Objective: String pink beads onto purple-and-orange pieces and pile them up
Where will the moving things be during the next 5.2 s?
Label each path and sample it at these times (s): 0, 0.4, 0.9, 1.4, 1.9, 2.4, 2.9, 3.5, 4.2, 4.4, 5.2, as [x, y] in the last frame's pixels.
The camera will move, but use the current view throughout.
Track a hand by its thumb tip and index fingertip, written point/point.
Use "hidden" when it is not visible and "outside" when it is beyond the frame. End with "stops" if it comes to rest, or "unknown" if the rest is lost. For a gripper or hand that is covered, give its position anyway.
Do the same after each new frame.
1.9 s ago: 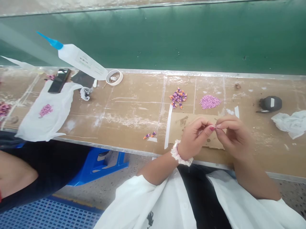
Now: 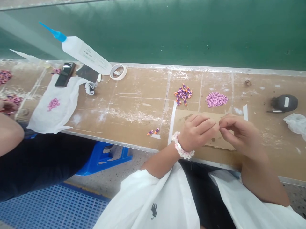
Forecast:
purple-and-orange piece: [157, 130] [157, 130] [157, 130] [157, 130] [175, 134] [206, 140] [210, 138] [210, 138] [211, 135] [210, 133] [203, 126]
thin metal needle: hidden hidden [209, 132] [212, 131] [211, 131] hidden hidden hidden hidden hidden [220, 125]
left hand: [215, 130]/[219, 131] [202, 128]/[201, 123] [147, 123]/[148, 121] [154, 131]/[153, 130] [160, 127]/[160, 129] [207, 141]/[201, 142] [214, 133]/[207, 134] [211, 133]/[205, 130] [212, 132]/[206, 130] [213, 130]/[206, 128] [202, 126]/[203, 121]
right hand: [220, 129]/[221, 132] [218, 130]/[221, 134] [211, 132]/[216, 136] [216, 131]/[218, 133] [215, 131]/[216, 135] [219, 140]/[221, 143] [224, 140]/[226, 143] [214, 137]/[217, 143] [214, 134]/[216, 141] [214, 133]/[215, 139] [220, 126]/[223, 127]

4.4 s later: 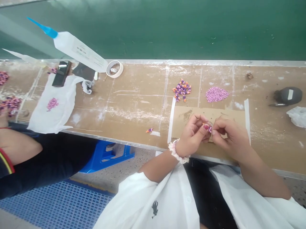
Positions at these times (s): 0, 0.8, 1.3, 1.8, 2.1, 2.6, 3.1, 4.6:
purple-and-orange piece: [209, 129] [202, 122] hidden hidden hidden hidden hidden hidden
thin metal needle: hidden [220, 120] [235, 95] [227, 95] [230, 95] [231, 94] [228, 96] hidden
left hand: [213, 126]/[205, 124] [201, 122]/[202, 117] [184, 94]/[182, 87] [185, 101]/[185, 97] [185, 102]/[186, 99] [196, 109]/[197, 109] [201, 112]/[202, 115] [208, 119]/[207, 120]
right hand: [213, 129]/[215, 135] [220, 121]/[223, 122] [238, 96]/[236, 97] [229, 96]/[226, 96] [234, 98]/[231, 96] [235, 96]/[232, 97] [231, 98]/[230, 97] [210, 117]/[210, 118]

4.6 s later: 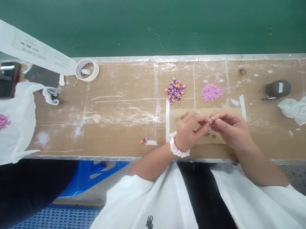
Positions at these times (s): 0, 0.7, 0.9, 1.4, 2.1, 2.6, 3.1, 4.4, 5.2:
purple-and-orange piece: [144, 140] [144, 140] [144, 140] [144, 140] [144, 140] [144, 140] [144, 140] [146, 138] [211, 134]
thin metal needle: hidden hidden hidden [224, 121] [221, 121] [220, 121] [212, 129] [214, 129] hidden
small pink bead: [210, 122] [215, 127] [216, 128] hidden hidden hidden hidden hidden hidden
left hand: [211, 123]/[210, 124] [216, 128]/[213, 127] [217, 129]/[214, 128] [206, 127]/[195, 122] [205, 126]/[188, 120] [203, 128]/[186, 119] [201, 116]/[181, 117] [146, 139]/[148, 138] [219, 134]/[209, 133]
right hand: [213, 121]/[213, 122] [215, 127]/[219, 130] [216, 127]/[220, 131] [224, 122]/[228, 125] [221, 121]/[225, 124] [220, 121]/[223, 125] [213, 128]/[218, 135] [216, 130]/[220, 130] [225, 143]/[229, 150]

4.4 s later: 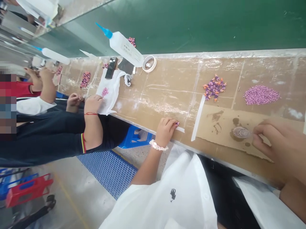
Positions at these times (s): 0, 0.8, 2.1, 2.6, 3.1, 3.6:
purple-and-orange piece: [176, 123] [243, 133] [248, 135] [248, 135] [242, 139] hidden
left hand: [176, 124]/[177, 124] [257, 136]/[243, 134] [259, 136]/[249, 134] [256, 132]/[244, 130] [243, 142]/[241, 138] [210, 107]/[210, 107]
right hand: [252, 136]/[258, 137] [263, 148]/[266, 155] [255, 140]/[256, 147] [252, 139]/[256, 143] [269, 137]/[275, 139] [282, 136]/[287, 139]

